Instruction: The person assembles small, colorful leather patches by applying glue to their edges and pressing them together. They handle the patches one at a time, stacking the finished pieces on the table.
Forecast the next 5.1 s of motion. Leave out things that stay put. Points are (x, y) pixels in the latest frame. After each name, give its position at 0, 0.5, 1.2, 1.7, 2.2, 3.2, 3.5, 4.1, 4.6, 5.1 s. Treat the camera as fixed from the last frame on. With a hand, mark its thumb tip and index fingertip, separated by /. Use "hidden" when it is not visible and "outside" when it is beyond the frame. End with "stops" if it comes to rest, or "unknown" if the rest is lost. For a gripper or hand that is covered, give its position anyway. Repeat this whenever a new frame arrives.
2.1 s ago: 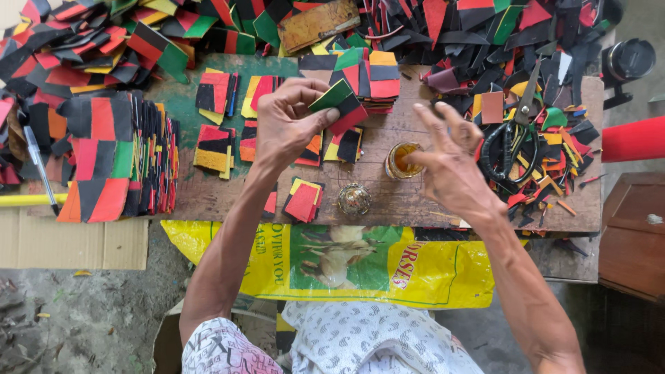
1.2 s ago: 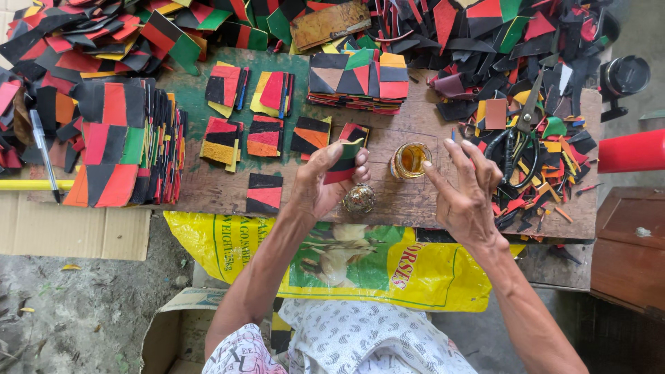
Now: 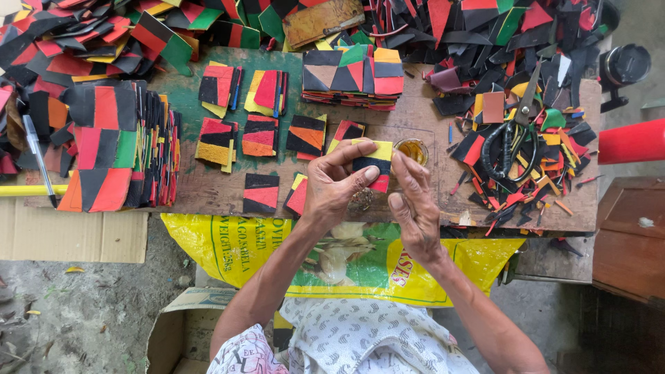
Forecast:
red and black striped patch with green/yellow end: (373, 166) (369, 158) (377, 168) (359, 154) (351, 155) (371, 168) (371, 167) (360, 157) (366, 161) (344, 157)
left hand: (376, 173)/(374, 146) (371, 168)/(366, 138) (379, 178)/(376, 148) (361, 161)/(357, 133) (352, 158)/(348, 139) (373, 177)/(376, 151) (373, 175)/(376, 149) (365, 167)/(364, 141) (368, 171)/(369, 144) (348, 163)/(344, 137)
right hand: (391, 196)/(395, 159) (384, 202)/(385, 168) (398, 194)/(401, 143) (431, 182)/(416, 167) (436, 176)/(418, 169) (398, 193)/(394, 153) (396, 195)/(393, 154) (389, 206)/(386, 176) (389, 199)/(389, 151) (370, 210)/(369, 166)

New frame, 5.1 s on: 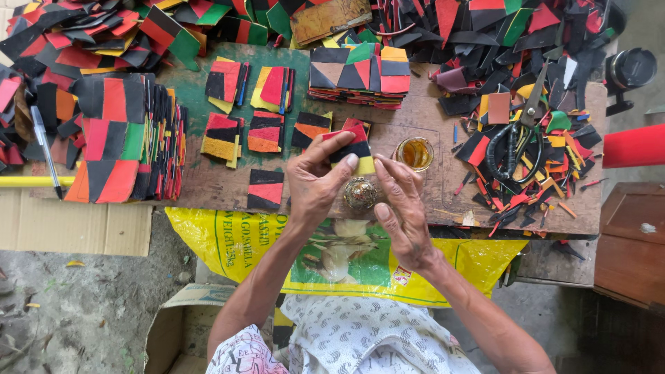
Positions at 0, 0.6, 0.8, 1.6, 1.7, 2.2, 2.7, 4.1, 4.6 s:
red and black striped patch with green/yellow end: (351, 153) (265, 187) stops
orange-yellow, black and red striped patch: (395, 70) (395, 70) (395, 70) (395, 70) (395, 70) (395, 70) (408, 77) (364, 159) (364, 163)
left hand: (355, 158)/(351, 132) (267, 192)/(269, 177) (267, 191)/(269, 176) (393, 89)/(388, 47) (399, 82)/(395, 39) (389, 86)/(399, 39) (405, 79)/(399, 51) (357, 139)/(380, 145) (355, 145)/(382, 150)
right hand: (376, 207)/(377, 162) (442, 175)/(424, 165) (441, 171)/(425, 166) (445, 173)/(429, 167) (445, 173)/(431, 165) (446, 172)/(434, 167) (448, 170)/(434, 166) (420, 168)/(440, 135) (411, 173)/(426, 138)

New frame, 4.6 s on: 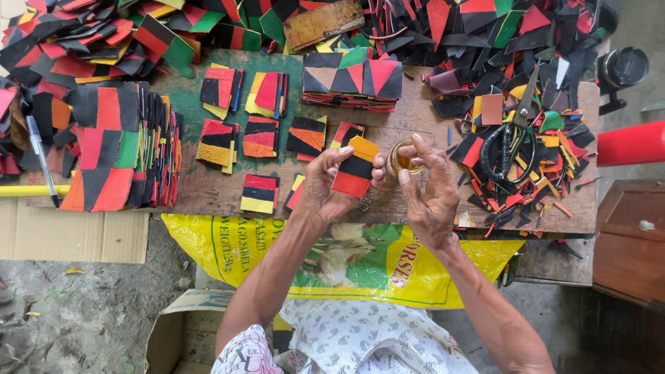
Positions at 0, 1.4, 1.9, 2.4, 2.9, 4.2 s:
orange-yellow, black and red striped patch: (356, 166) (374, 158) (369, 150) (363, 151) (390, 152) (362, 169)
left hand: (347, 148)/(373, 153) (373, 174)/(374, 143) (369, 164)/(367, 134) (356, 175)/(361, 140) (343, 160)/(362, 157) (356, 169)/(344, 143)
right hand: (402, 174)/(415, 140) (394, 184)/(394, 153) (395, 188)/(386, 160) (421, 170)/(433, 135) (400, 150)/(428, 91) (481, 119)/(527, 88)

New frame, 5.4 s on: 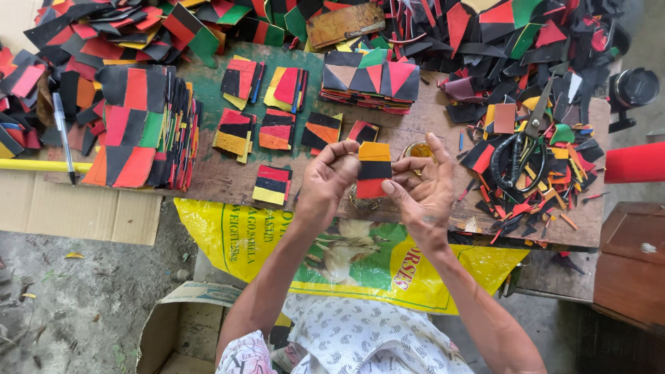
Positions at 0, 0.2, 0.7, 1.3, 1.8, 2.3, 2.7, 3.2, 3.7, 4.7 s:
orange-yellow, black and red striped patch: (374, 170) (365, 179) (361, 182) (302, 167) (274, 186) stops
black patch with tan wedge: (340, 71) (340, 71) (340, 71) (340, 71) (340, 71) (340, 71) (340, 71) (340, 71) (352, 70) (361, 130)
left hand: (349, 163)/(355, 146) (349, 171)/(362, 143) (352, 181)/(370, 141) (297, 170)/(286, 133) (272, 180)/(254, 150) (271, 181)/(250, 150) (275, 167)/(261, 142) (341, 83)/(338, 44) (342, 83)/(346, 48) (351, 137)/(355, 125)
right hand: (386, 184)/(429, 136) (381, 192)/(414, 142) (376, 195)/(412, 143) (397, 189)/(429, 145) (426, 180)/(457, 141) (448, 174)/(438, 147) (440, 195)/(419, 168) (455, 181)/(438, 171) (455, 176)/(437, 170) (453, 172)/(439, 171)

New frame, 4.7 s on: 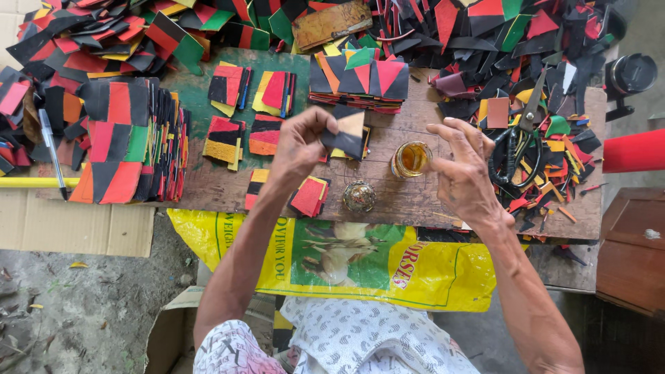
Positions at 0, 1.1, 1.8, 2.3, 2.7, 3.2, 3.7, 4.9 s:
black patch with tan wedge: (344, 134) (374, 174) (365, 163) (360, 158) (367, 171) (219, 189) stops
left hand: (336, 140)/(338, 128) (378, 186)/(381, 153) (371, 175)/(368, 143) (368, 172)/(363, 137) (372, 182)/(370, 146) (226, 190)/(221, 172) (223, 202)/(217, 187) (351, 82)/(362, 45)
right hand: (442, 171)/(426, 171) (396, 185)/(397, 151) (388, 199)/(386, 168) (385, 203)/(383, 174) (393, 199)/(385, 151) (443, 175)/(424, 166) stops

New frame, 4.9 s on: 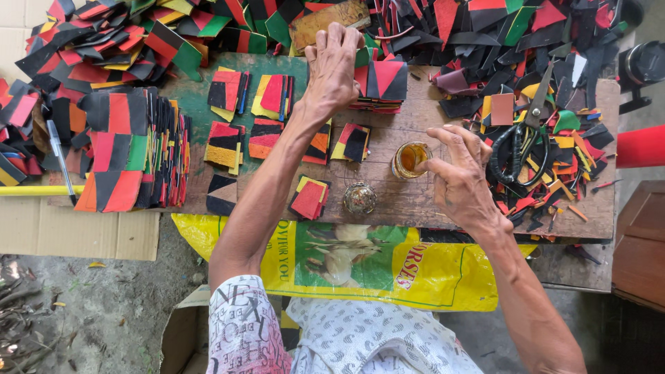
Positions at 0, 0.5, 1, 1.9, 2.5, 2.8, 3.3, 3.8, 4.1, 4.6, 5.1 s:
pointed red and black patch with green/yellow tip: (363, 69) (358, 94) (374, 162) (370, 156) (377, 167) (362, 151) (344, 156) (351, 166) (354, 168) (367, 173) (369, 173)
left hand: (349, 82)/(358, 45) (355, 99)/(347, 84) (366, 176)/(369, 158) (368, 172)/(367, 143) (373, 181)/(376, 153) (361, 165)/(356, 137) (340, 162)/(337, 141) (349, 168)/(333, 126) (354, 171)/(335, 127) (364, 183)/(366, 158) (373, 183)/(373, 156)
right hand: (439, 176)/(420, 170) (447, 171)/(428, 170) (395, 185)/(405, 150) (383, 205)/(383, 177) (393, 199)/(395, 152) (387, 223)/(375, 196) (427, 188)/(416, 174) (435, 183)/(414, 162) (431, 185)/(407, 167) (421, 177)/(407, 163) (390, 193)/(386, 165)

